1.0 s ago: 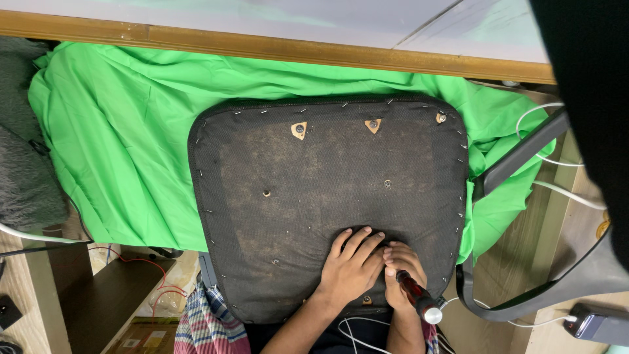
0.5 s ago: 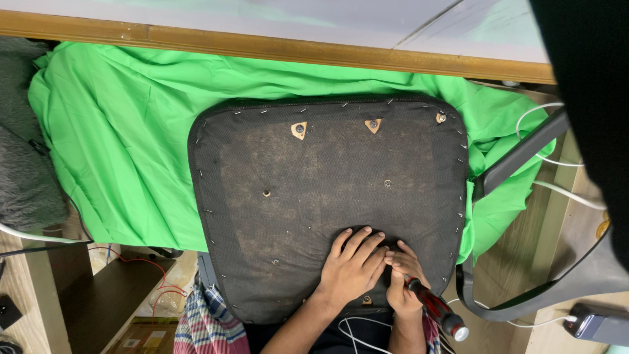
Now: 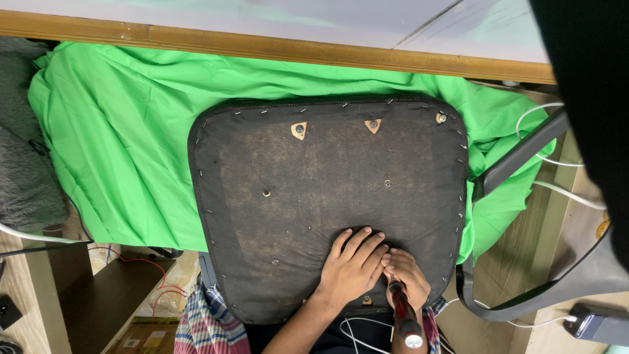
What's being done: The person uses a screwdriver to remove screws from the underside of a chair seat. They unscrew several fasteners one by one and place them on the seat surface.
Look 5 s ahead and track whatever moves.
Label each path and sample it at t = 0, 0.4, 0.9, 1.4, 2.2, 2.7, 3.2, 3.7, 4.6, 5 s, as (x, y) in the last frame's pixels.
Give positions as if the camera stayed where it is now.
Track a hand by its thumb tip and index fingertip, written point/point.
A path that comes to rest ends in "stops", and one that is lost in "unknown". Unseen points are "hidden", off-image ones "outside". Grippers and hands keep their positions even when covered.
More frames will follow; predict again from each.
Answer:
red and black screwdriver: (400, 303) (386, 311) (406, 305) (403, 303) (394, 280) (374, 223) stops
left hand: (385, 260)/(384, 246) (383, 261)/(383, 247) (385, 260)/(382, 245) (385, 257)/(382, 243) (395, 254)/(386, 249) (389, 256)/(381, 246) (396, 244)/(384, 242) (379, 250)/(379, 239) (365, 265)/(367, 256) (364, 267)/(365, 257)
right hand: (385, 266)/(389, 266) (383, 270)/(388, 269) (383, 265)/(390, 265) (384, 264)/(387, 264) (397, 266)/(403, 262) (395, 246)/(394, 240) (398, 259)/(399, 260) (382, 259)/(389, 253) (382, 261)/(389, 256) (379, 265)/(385, 255)

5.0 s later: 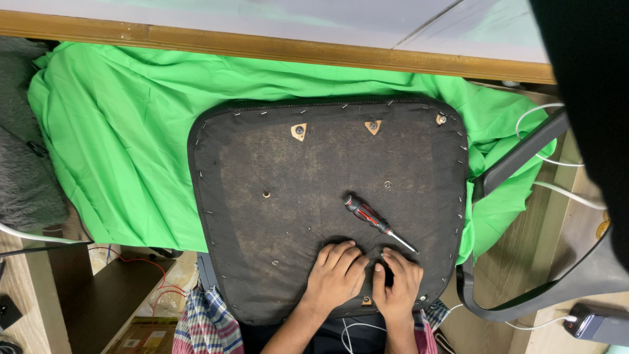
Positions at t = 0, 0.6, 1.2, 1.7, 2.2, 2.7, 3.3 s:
black chair seat: (328, 207) (328, 207) (328, 207) (328, 207) (326, 196) (321, 193) (321, 193)
left hand: (363, 266)/(365, 257) (357, 272)/(360, 261) (349, 277)/(356, 261) (349, 276)/(352, 256) (323, 262)/(326, 243) (311, 245)/(308, 222) (307, 247)/(304, 225)
right hand: (379, 264)/(385, 255) (378, 269)/(378, 260) (374, 266)/(377, 255) (374, 258)/(380, 254) (365, 247)/(373, 249) (364, 242)/(372, 242) (362, 247)/(371, 245)

